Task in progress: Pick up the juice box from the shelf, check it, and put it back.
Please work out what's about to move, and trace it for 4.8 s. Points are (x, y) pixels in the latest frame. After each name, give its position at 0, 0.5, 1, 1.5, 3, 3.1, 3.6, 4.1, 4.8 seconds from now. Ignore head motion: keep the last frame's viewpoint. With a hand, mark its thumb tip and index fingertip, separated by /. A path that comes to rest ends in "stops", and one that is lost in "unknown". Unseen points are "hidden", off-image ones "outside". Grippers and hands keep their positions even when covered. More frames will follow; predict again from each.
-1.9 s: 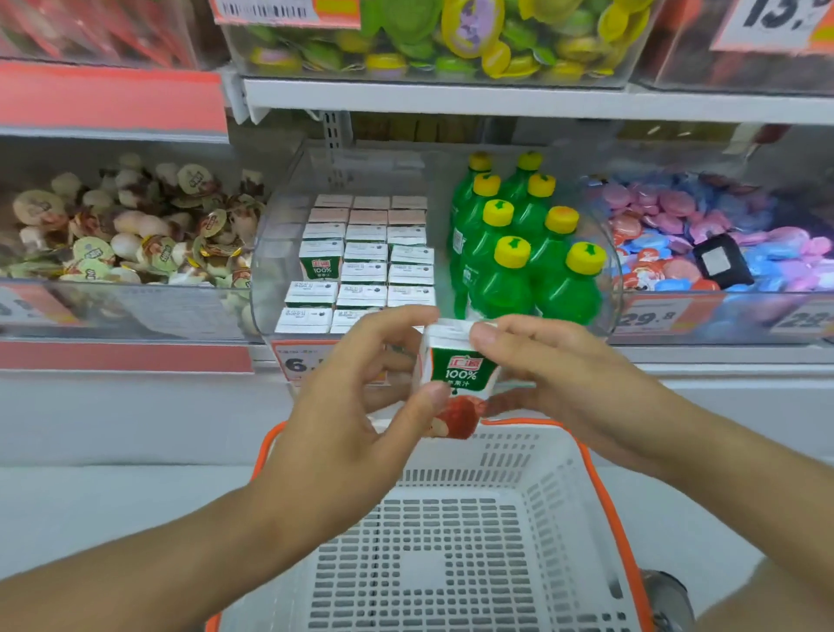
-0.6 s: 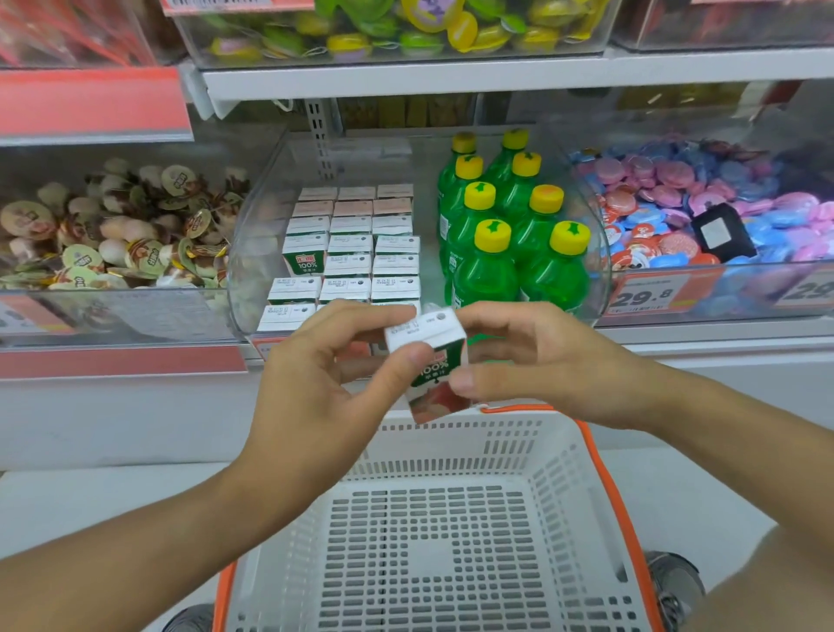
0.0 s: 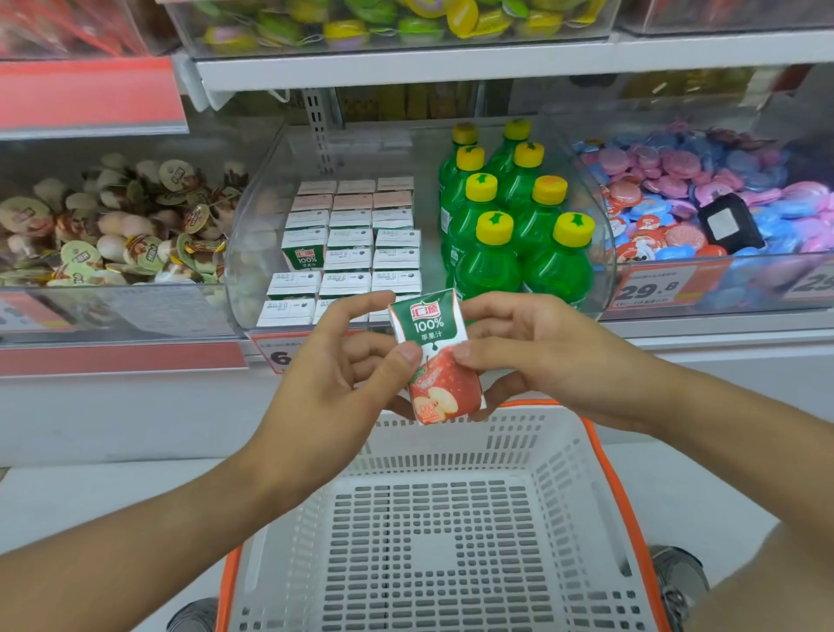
apple juice box: (437, 356) (432, 356) (436, 366) (427, 379) (425, 355) (423, 351) (450, 310) (453, 336) (418, 348)
left hand: (413, 355)/(400, 299) (410, 348)/(407, 301) (407, 339)/(409, 315) (404, 341)/(401, 335) (419, 373)/(425, 314) (417, 370)/(420, 311) (408, 324)/(416, 295) (429, 383)/(420, 312) (418, 395)/(413, 332)
right hand: (451, 358)/(434, 335) (463, 397)/(432, 282) (430, 383)/(420, 298) (449, 441)/(408, 308) (454, 407)/(417, 353) (463, 410)/(429, 347) (460, 314)/(476, 315) (453, 337)/(462, 261) (438, 346)/(431, 283)

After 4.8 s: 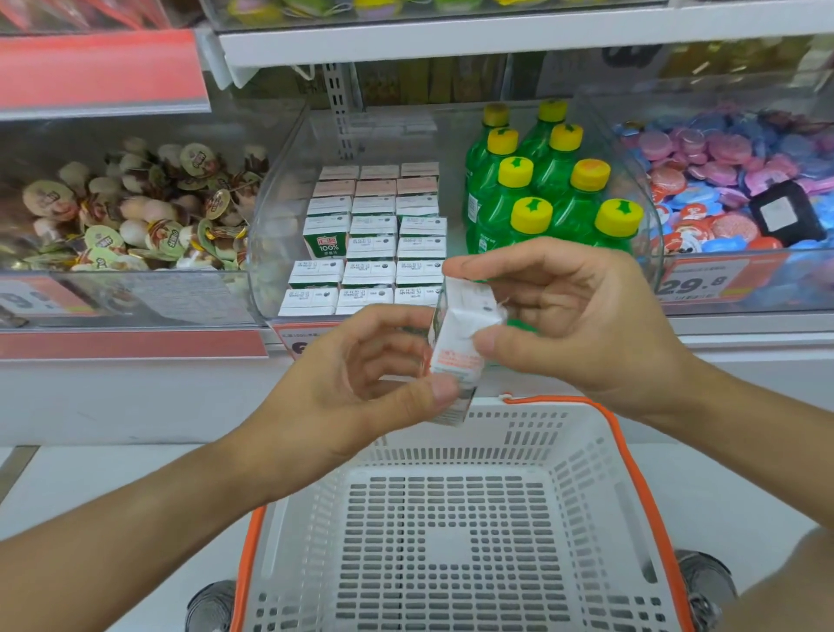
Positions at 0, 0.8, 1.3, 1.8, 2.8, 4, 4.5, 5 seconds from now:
apple juice box: (461, 345) (397, 311) (327, 194) (320, 244) stops
apple juice box: (327, 235) (327, 235) (327, 235) (327, 235) (325, 213) (509, 392) (554, 460) (531, 488)
left hand: (451, 394)/(443, 326) (411, 349)/(381, 261) (324, 305)/(256, 220) (325, 305)/(251, 220) (327, 304)/(252, 218) (513, 452)/(497, 356) (578, 530)/(541, 425) (550, 516)/(536, 445)
right hand: (472, 342)/(465, 273) (387, 380)/(421, 256) (343, 211)/(352, 175) (328, 230)/(327, 231) (315, 220)/(324, 199) (524, 354)/(506, 332) (579, 401)/(544, 400) (552, 494)/(525, 427)

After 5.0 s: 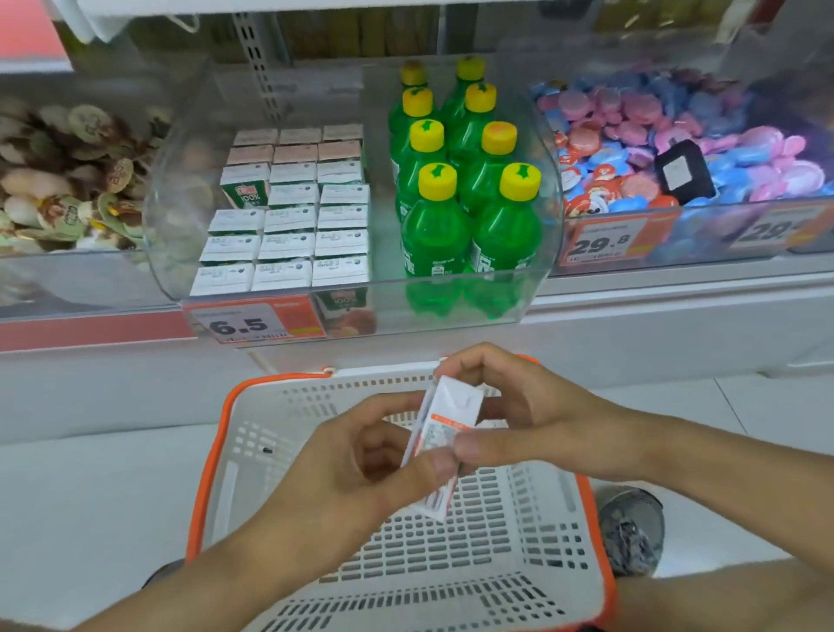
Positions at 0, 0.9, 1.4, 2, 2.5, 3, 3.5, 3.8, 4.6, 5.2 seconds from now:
apple juice box: (442, 444) (336, 391) (371, 374) (384, 367) (406, 374) (387, 356) (380, 372) (394, 387) (391, 393) (388, 386)
left hand: (452, 467)/(447, 405) (356, 422)/(350, 362) (382, 410)/(377, 350) (389, 400)/(383, 341) (416, 411)/(383, 322) (400, 428)/(365, 311) (395, 381)/(397, 349) (395, 375)/(392, 347) (383, 372)/(394, 358) (370, 368)/(408, 369)
right hand: (456, 448)/(439, 389) (348, 378)/(368, 372) (393, 378)/(398, 358) (407, 413)/(390, 349) (421, 344)/(411, 347) (429, 407)/(386, 316) (405, 452)/(378, 334) (388, 363)/(391, 331) (413, 420)/(378, 332) (400, 423)/(385, 339)

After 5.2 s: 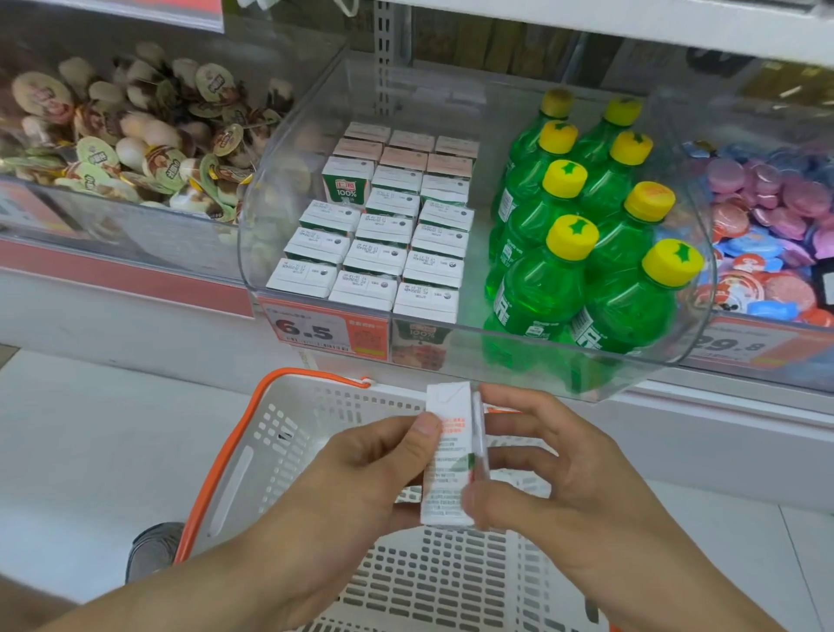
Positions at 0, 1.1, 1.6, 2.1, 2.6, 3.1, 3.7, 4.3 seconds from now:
apple juice box: (452, 453) (460, 472) (445, 428) (467, 434) (462, 424) (437, 353) (377, 151) (339, 192)
left hand: (434, 422)/(474, 434) (435, 438)/(462, 433) (411, 390)/(454, 416) (487, 488)/(489, 387) (453, 467)/(457, 404) (394, 351)/(406, 310) (332, 312)/(258, 162) (331, 300)/(258, 161)
right hand: (456, 500)/(463, 400) (459, 484)/(468, 392) (455, 503)/(466, 398) (501, 457)/(479, 405) (483, 493)/(486, 402) (468, 438)/(480, 363) (372, 166)/(399, 130) (332, 202)/(346, 178)

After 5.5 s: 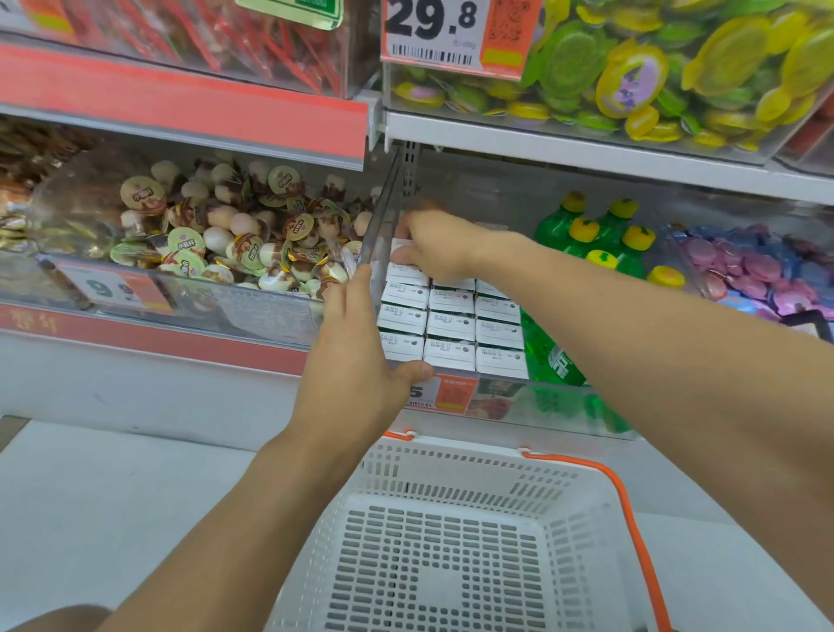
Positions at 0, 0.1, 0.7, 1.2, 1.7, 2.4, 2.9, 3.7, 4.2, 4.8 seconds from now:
apple juice box: (403, 251) (406, 244) (540, 372) (561, 461) (530, 460) (560, 464) (578, 481) (565, 464) (575, 476) (576, 468)
left hand: (435, 360)/(373, 254) (435, 360)/(372, 253) (518, 343)/(533, 376) (556, 440)/(582, 468) (523, 439)/(539, 456) (581, 492)/(565, 453) (582, 513)/(584, 456) (585, 490)/(568, 428) (612, 530)/(586, 420) (607, 538)/(578, 416)
right hand: (394, 254)/(406, 243) (396, 247)/(406, 230) (580, 303)/(537, 308) (582, 429)/(566, 391) (554, 502)/(540, 395) (575, 490)/(556, 422) (606, 472)/(564, 446) (606, 444)/(580, 421) (594, 457)/(571, 408) (597, 514)/(562, 424)

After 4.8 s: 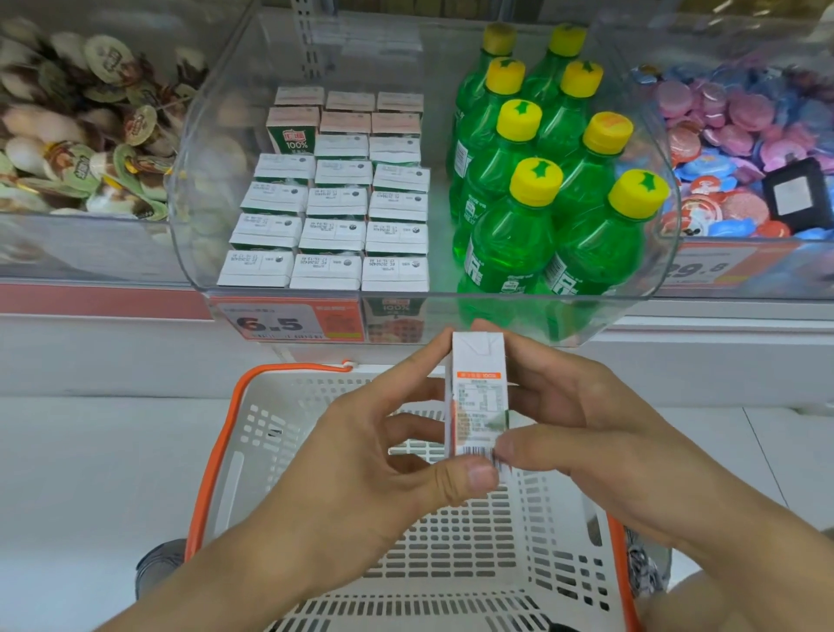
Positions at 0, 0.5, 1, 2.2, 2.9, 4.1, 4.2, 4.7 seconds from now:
apple juice box: (478, 397) (462, 389) (452, 409) (451, 412) (461, 424) (463, 397) (466, 428) (456, 408)
left hand: (499, 486)/(476, 334) (441, 388)/(451, 339) (459, 378)/(465, 364) (433, 393)/(456, 378) (438, 397)/(472, 376) (510, 456)/(481, 321) (497, 500)/(503, 380) (473, 467)/(480, 380)
right hand: (496, 454)/(447, 348) (463, 438)/(483, 312) (480, 409)/(470, 357) (427, 542)/(453, 348) (466, 448)/(452, 346) (522, 439)/(461, 363) (498, 425)/(436, 400) (464, 437)/(446, 402)

